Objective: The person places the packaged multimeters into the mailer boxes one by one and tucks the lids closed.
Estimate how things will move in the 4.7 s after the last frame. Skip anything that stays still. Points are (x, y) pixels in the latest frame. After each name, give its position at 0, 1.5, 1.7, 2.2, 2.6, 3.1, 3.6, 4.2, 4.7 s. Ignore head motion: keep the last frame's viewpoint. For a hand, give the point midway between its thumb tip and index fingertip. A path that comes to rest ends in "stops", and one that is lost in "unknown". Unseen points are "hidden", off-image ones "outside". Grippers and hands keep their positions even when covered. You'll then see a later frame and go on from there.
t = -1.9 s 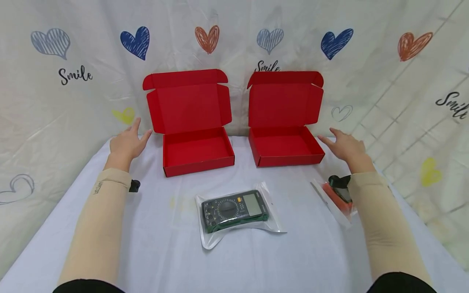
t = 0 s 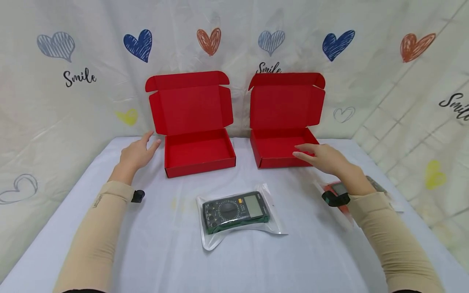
left hand: (162, 136) (171, 146) (172, 148) (174, 151) (175, 154) (175, 157) unknown
right hand: (302, 152) (254, 186) (250, 195) (241, 207) (238, 214) (235, 216) (233, 218) (233, 218) (236, 211)

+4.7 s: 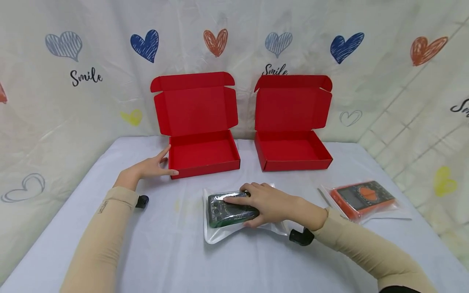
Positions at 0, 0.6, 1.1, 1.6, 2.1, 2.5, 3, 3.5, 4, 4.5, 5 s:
green and black multimeter in plastic bag: (240, 208) (243, 196) (239, 184) (232, 175) (227, 162) (224, 158) (219, 152) (218, 152) (215, 150) (213, 146) (209, 146)
right hand: (240, 214) (245, 201) (241, 188) (233, 178) (230, 167) (225, 162) (221, 157) (219, 154) (217, 153) (214, 149) (209, 149)

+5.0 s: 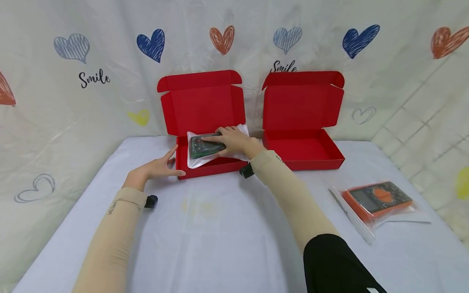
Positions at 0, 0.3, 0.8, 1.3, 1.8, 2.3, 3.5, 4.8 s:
green and black multimeter in plastic bag: (215, 146) (212, 146) (209, 148) (206, 150) (208, 153) stops
left hand: (187, 159) (187, 159) (187, 159) (186, 159) (187, 159) (186, 158) (185, 158) (168, 124)
right hand: (216, 149) (213, 149) (209, 152) (207, 154) (208, 157) (208, 158) (208, 158) (257, 118)

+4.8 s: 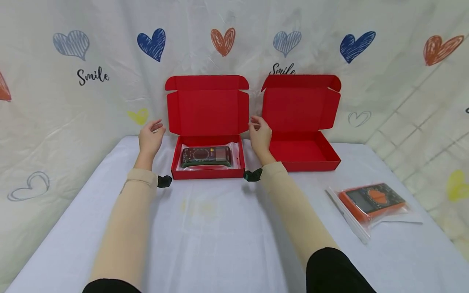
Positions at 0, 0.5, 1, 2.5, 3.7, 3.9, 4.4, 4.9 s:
left hand: (168, 123) (171, 119) (174, 120) (177, 119) (178, 112) (178, 112) (177, 116) (177, 119)

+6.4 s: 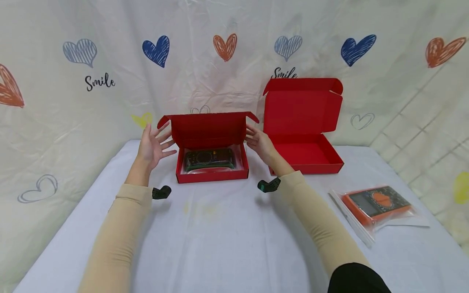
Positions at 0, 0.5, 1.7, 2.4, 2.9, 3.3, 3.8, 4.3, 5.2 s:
red cardboard mailer box: (211, 147) (211, 146) (211, 150) (211, 152) (212, 153) (211, 154) (211, 155) stops
left hand: (167, 120) (168, 113) (179, 123) (179, 130) (180, 135) (181, 139) (182, 142) (182, 145) (187, 150)
right hand: (255, 129) (257, 117) (252, 123) (254, 128) (253, 131) (254, 135) (254, 137) (245, 144) (243, 152)

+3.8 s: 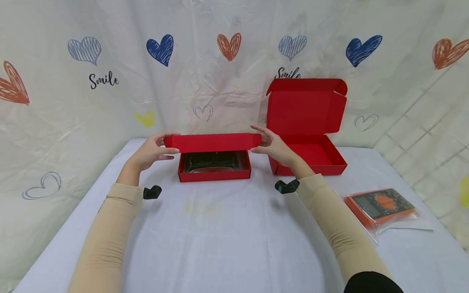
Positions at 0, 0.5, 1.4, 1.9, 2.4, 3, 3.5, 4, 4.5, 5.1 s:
left hand: (184, 141) (185, 145) (190, 149) (190, 152) (192, 157) (194, 160) (203, 161) stops
right hand: (257, 137) (248, 144) (246, 152) (245, 157) (245, 161) (245, 166) (242, 168) (236, 170) (235, 170) (232, 165)

